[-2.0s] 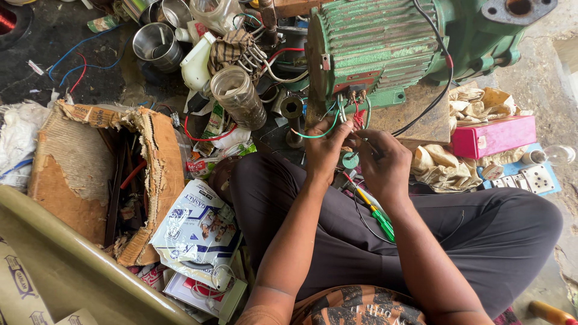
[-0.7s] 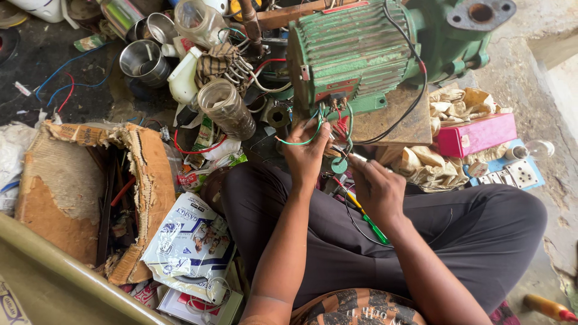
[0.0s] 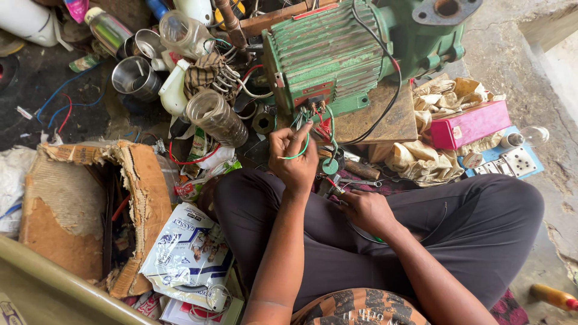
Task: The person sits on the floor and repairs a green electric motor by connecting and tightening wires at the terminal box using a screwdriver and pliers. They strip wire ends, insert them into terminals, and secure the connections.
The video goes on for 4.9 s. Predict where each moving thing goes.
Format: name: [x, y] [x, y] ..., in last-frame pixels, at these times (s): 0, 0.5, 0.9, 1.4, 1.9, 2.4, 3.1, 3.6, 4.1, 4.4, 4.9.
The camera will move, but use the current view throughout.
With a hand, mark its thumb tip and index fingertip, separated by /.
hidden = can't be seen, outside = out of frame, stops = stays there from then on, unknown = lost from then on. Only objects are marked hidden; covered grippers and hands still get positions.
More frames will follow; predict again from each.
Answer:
black cable with red tape band: [399, 86] [399, 86] [399, 86] [397, 88] [401, 86] [395, 87] [395, 85] [403, 80] [396, 81] [398, 74] [399, 57]
green wire with stripped end: [303, 151] [303, 148] [300, 149] [298, 150] [284, 151] stops
left hand: [306, 130]/[305, 120] [310, 123]/[302, 117] [309, 125]/[300, 125] [317, 129]/[315, 126] [323, 131]/[319, 123] [317, 148]/[310, 133] [332, 157]/[307, 122] [321, 154]/[317, 129] [316, 143]/[314, 129] [318, 141]/[312, 127] [320, 141]/[315, 134]
right hand: [342, 207]/[343, 198] [342, 211]/[343, 201] [354, 182]/[352, 170] [360, 140]/[368, 130] [367, 142]/[395, 133] [318, 117]/[321, 110] [326, 124]/[325, 118] [335, 122]/[336, 114] [322, 142]/[324, 131] [322, 130]/[328, 130] [329, 107]/[334, 102]

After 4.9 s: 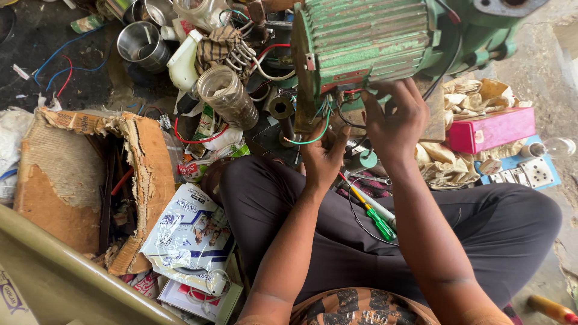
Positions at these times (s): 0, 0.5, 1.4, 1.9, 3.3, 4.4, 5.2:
black cable with red tape band: [459, 43] [460, 40] [451, 46] [454, 48] [454, 45] [448, 50] [434, 80]
left hand: [348, 131]/[343, 122] [349, 133]/[342, 115] [353, 135]/[334, 103] [349, 135]/[344, 106] [342, 121]/[337, 111] [336, 123]/[337, 117] [342, 133]/[335, 116]
right hand: [366, 94]/[373, 89] [366, 89]/[366, 87] [359, 131]/[363, 121] [357, 129]/[359, 118] [342, 114]/[344, 105] [337, 112]/[344, 106] [466, 205]/[473, 198]

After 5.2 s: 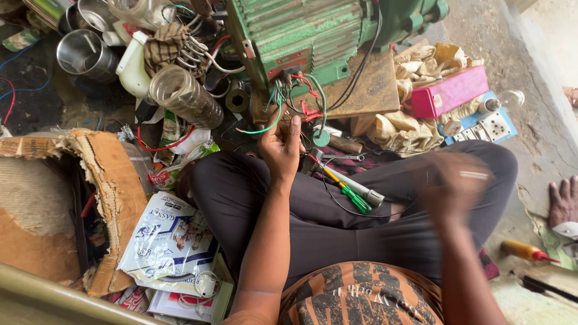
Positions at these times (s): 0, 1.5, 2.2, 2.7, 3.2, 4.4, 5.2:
red-handled pliers: hidden hidden hidden hidden hidden [249, 201] [397, 168]
left hand: [298, 120]/[290, 104] [291, 123]/[287, 112] [249, 127]/[248, 118] [173, 172]/[172, 162] [105, 189]/[104, 187] [242, 223]/[235, 203] [361, 173]/[367, 159]
right hand: [426, 172]/[431, 164] [404, 177]/[405, 176] [428, 185]/[431, 184] unknown

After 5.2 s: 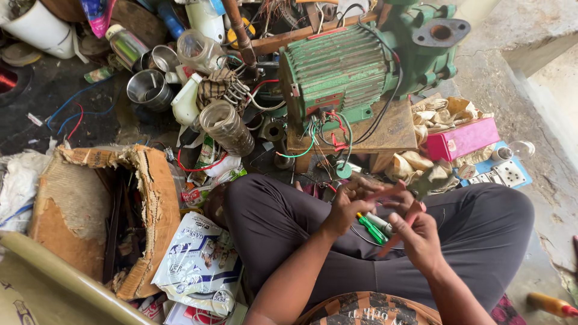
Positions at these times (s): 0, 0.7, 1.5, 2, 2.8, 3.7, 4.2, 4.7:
red-handled pliers: [404, 203] [342, 164] [337, 163] [340, 161] [338, 160] [361, 220] [359, 218] [341, 160]
left hand: [368, 205]/[375, 192] [341, 155]/[337, 143] [339, 158]/[315, 127] [337, 158]/[317, 126] [333, 156]/[314, 132] [321, 137]/[320, 132] stops
right hand: [395, 216]/[387, 218] [348, 184]/[337, 179] [346, 186]/[338, 179] [348, 184]/[341, 176] [353, 188]/[337, 176] [367, 240]/[353, 228] [367, 248]/[350, 225] [351, 185]/[340, 176]

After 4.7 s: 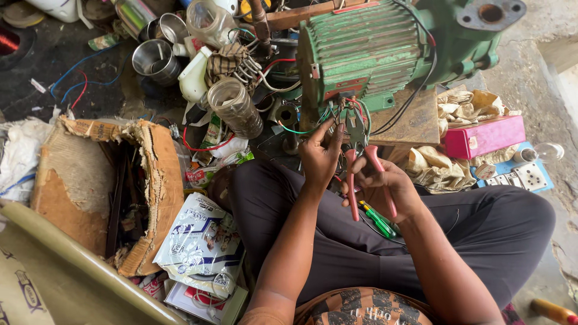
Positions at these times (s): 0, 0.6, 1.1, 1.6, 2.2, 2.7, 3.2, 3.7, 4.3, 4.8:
red-handled pliers: [360, 155] [362, 155] [362, 152] [409, 171] [440, 148] [417, 130] stops
green wire with stripped end: [303, 133] [303, 133] [303, 133] [303, 133] [303, 133] [303, 133] [303, 133] [303, 133] [303, 133] [313, 139]
left hand: [342, 128]/[337, 120] [341, 129]/[336, 118] [342, 129]/[335, 119] [348, 126]/[347, 115] [351, 128]/[353, 123] [343, 132]/[339, 123] [339, 144]/[339, 132] [341, 144]/[341, 130] [326, 141]/[326, 131] [312, 138]/[309, 131]
right hand: [367, 183]/[355, 172] [367, 179]/[355, 168] [358, 178]/[350, 164] [409, 197]/[408, 173] [436, 178]/[442, 152] [381, 140]/[387, 130] [350, 111]/[357, 114] [352, 115]/[355, 112] stops

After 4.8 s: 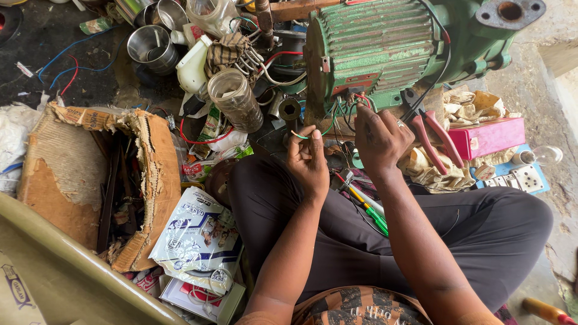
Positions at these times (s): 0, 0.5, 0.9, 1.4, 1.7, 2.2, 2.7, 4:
left hand: [317, 134]/[314, 126] [332, 137]/[333, 131] [342, 144]/[333, 121] [341, 146]/[330, 123] [338, 146]/[339, 141] [328, 143]/[346, 126] [332, 147]/[345, 119] [329, 142]/[343, 125]

